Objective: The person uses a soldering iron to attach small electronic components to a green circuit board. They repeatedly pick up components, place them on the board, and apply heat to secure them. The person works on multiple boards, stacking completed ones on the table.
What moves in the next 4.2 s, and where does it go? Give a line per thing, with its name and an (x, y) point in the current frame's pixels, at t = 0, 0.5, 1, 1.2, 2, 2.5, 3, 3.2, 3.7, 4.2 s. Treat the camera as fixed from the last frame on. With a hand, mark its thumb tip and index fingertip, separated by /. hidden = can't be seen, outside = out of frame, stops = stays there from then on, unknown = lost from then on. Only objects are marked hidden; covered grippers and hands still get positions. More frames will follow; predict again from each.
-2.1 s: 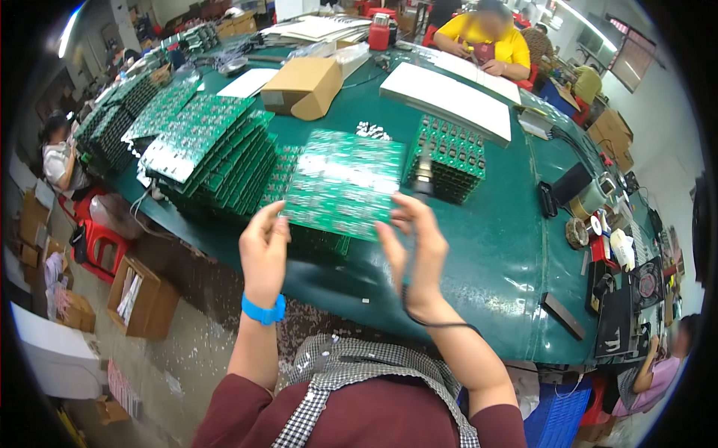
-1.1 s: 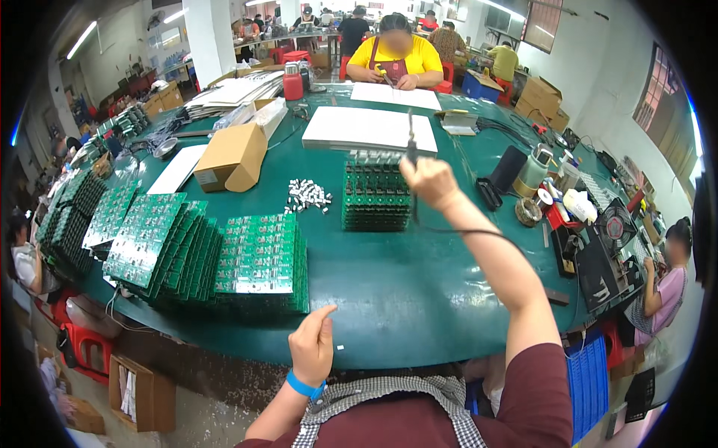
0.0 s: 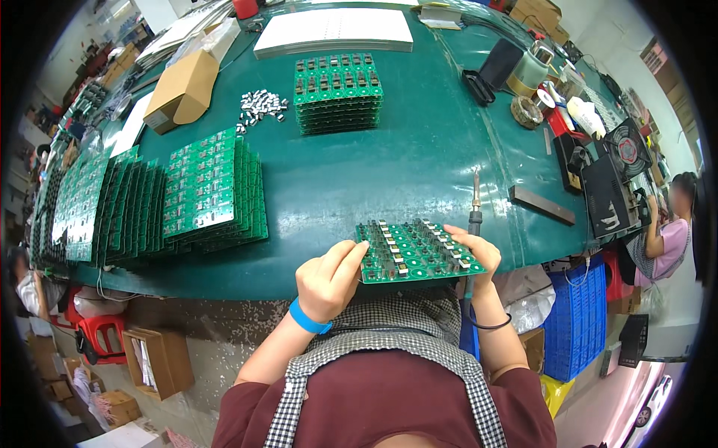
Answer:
soldering iron: (475, 224) (462, 231) (456, 234) (453, 238) (449, 235) (459, 232) (464, 235) (469, 239) (462, 245) (464, 255)
green circuit board panel: (415, 250) (398, 255) (397, 255) (393, 262) (394, 265) (396, 257) stops
left hand: (352, 261)/(362, 242) (331, 263)/(337, 241) (335, 265)/(339, 242) (333, 271)/(339, 248) (340, 285)/(345, 271) (335, 272)/(344, 255) stops
right hand: (453, 245)/(455, 235) (439, 248)/(442, 239) (437, 251)/(440, 243) (435, 255)/(437, 248) (438, 263)/(434, 248) (433, 256)/(440, 241) (440, 264)/(446, 248) (443, 268)/(448, 254) (445, 272)/(444, 258) (439, 278)/(448, 268)

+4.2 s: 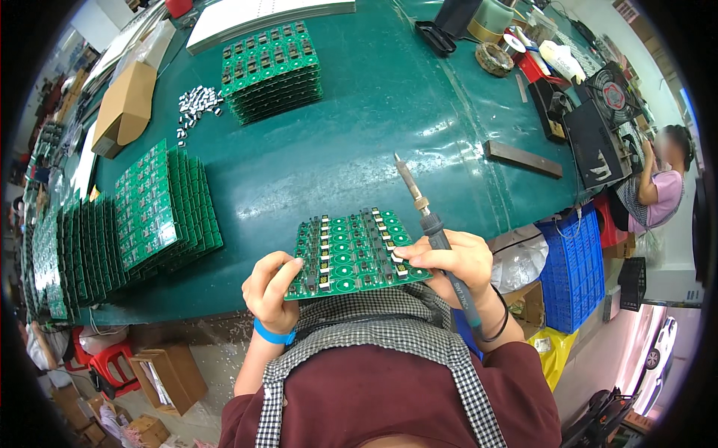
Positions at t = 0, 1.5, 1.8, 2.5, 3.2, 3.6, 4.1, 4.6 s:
soldering iron: (436, 235) hidden (458, 222) (456, 230) (442, 246) (440, 249) (451, 223) (455, 209)
left hand: (293, 272)/(297, 256) (294, 275)/(302, 256) (293, 275)/(301, 254) (296, 280)/(302, 265) (300, 298)/(306, 289) (303, 299)/(309, 287) (303, 289)/(311, 279) (308, 280)/(313, 263)

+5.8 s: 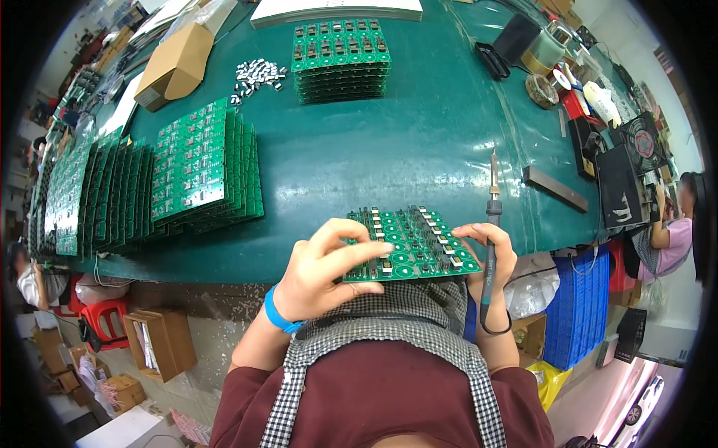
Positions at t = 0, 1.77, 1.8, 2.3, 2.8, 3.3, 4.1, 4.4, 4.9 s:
soldering iron: (494, 218) (489, 245) (489, 245) (490, 243) (490, 243) (490, 241) (502, 220) (499, 198) (484, 182)
green circuit board panel: (407, 243) (404, 264) (405, 264) (403, 264) (404, 265) (405, 264) (418, 245) (403, 226) (389, 205)
left hand: (378, 286)/(386, 248) (342, 244)/(365, 213) (344, 241)/(369, 212) (347, 232)/(376, 215) (349, 240)/(377, 226) (347, 251)/(382, 241) (352, 249)/(359, 242) (350, 236)/(343, 224) (296, 216)/(300, 221)
right hand: (456, 239)/(473, 224) (455, 259)/(469, 254) (454, 260)/(469, 255) (455, 258)/(471, 251) (455, 257)/(472, 249) (454, 256)/(471, 249) (468, 238)/(484, 226) (460, 225)/(483, 205) (469, 210)/(471, 183)

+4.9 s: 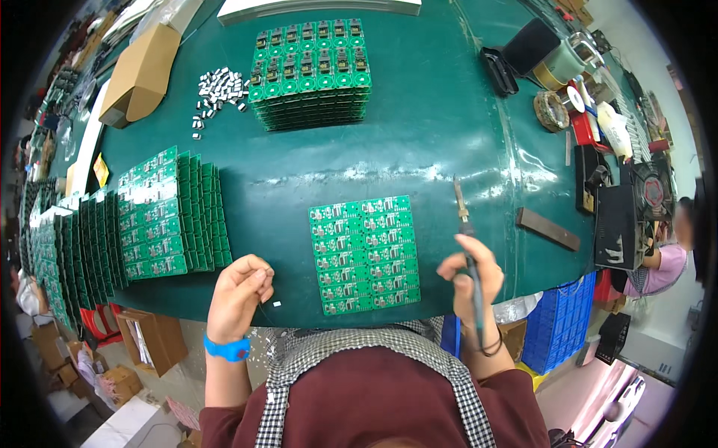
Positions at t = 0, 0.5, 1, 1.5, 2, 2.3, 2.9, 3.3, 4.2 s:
soldering iron: (469, 241) (451, 249) (440, 247) (439, 247) (435, 254) (444, 260) (436, 267) (441, 278) (441, 286)
thin solder wire: (267, 293) (382, 209) (385, 206) (386, 206) (388, 209) (386, 219) (389, 226) (387, 237) (387, 241)
left hand: (265, 268)/(270, 273) (372, 216)/(372, 209) (375, 217)/(377, 209) (373, 217)/(378, 209) (380, 223)/(382, 217) (372, 228)/(374, 222) (381, 238)/(384, 231) (377, 247)/(380, 239) (376, 251)/(380, 243)
right hand: (446, 276)/(455, 237) (452, 256)/(454, 243) (440, 253)/(443, 241) (439, 253)/(443, 239) (436, 262)/(439, 247) (445, 267)/(446, 252) (438, 272)/(439, 258) (446, 281)/(444, 270) (443, 288)/(443, 276)

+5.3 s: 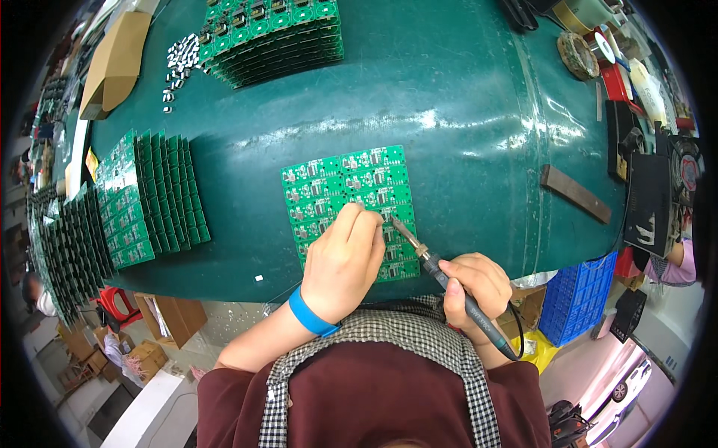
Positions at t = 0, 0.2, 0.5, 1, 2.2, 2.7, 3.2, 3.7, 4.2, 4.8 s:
soldering iron: (440, 272) (438, 279) (446, 287) (441, 294) (447, 315) (443, 318) (445, 318) (442, 319) (466, 293) (384, 223)
thin solder wire: (386, 220) (387, 220) (385, 231) (390, 235) (391, 260) (391, 264) (391, 263) (394, 266) (261, 232) (312, 175)
left hand: (374, 232)/(376, 224) (375, 233)/(377, 225) (372, 243)/(374, 236) (380, 245)/(383, 242) (377, 266)/(374, 266) (378, 273)/(380, 270) (378, 272)/(378, 269) (383, 276)/(385, 274) (250, 241)/(249, 240) (302, 187)/(298, 184)
right hand: (446, 276)/(446, 264) (444, 283)/(442, 271) (453, 289)/(453, 278) (445, 297)/(445, 286) (456, 319)/(453, 308) (451, 320)/(449, 311) (452, 318)/(449, 309) (449, 322)/(446, 314) (454, 312)/(472, 296) (394, 235)/(395, 220)

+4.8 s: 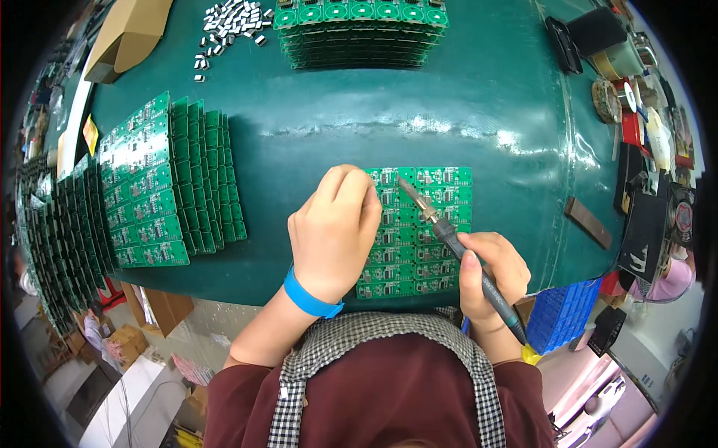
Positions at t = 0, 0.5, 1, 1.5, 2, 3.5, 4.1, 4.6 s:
soldering iron: (451, 239) (444, 236) (449, 256) (439, 263) (441, 276) (441, 307) (443, 307) (436, 311)
thin solder wire: (378, 179) (382, 176) (384, 193) (389, 199) (386, 213) (385, 249) (387, 248) (390, 255)
left hand: (363, 191)/(364, 188) (372, 190)/(369, 185) (371, 205)/(373, 199) (378, 212)/(377, 208) (373, 224)/(375, 220) (371, 258)/(375, 254) (375, 258)/(377, 256) (378, 264)/(380, 263)
right hand: (458, 250)/(463, 237) (450, 249)/(455, 236) (456, 267)/(461, 255) (447, 274)/(450, 262) (450, 284)/(452, 275) (451, 317)/(450, 307) (450, 315)/(452, 306) (446, 320)/(446, 312)

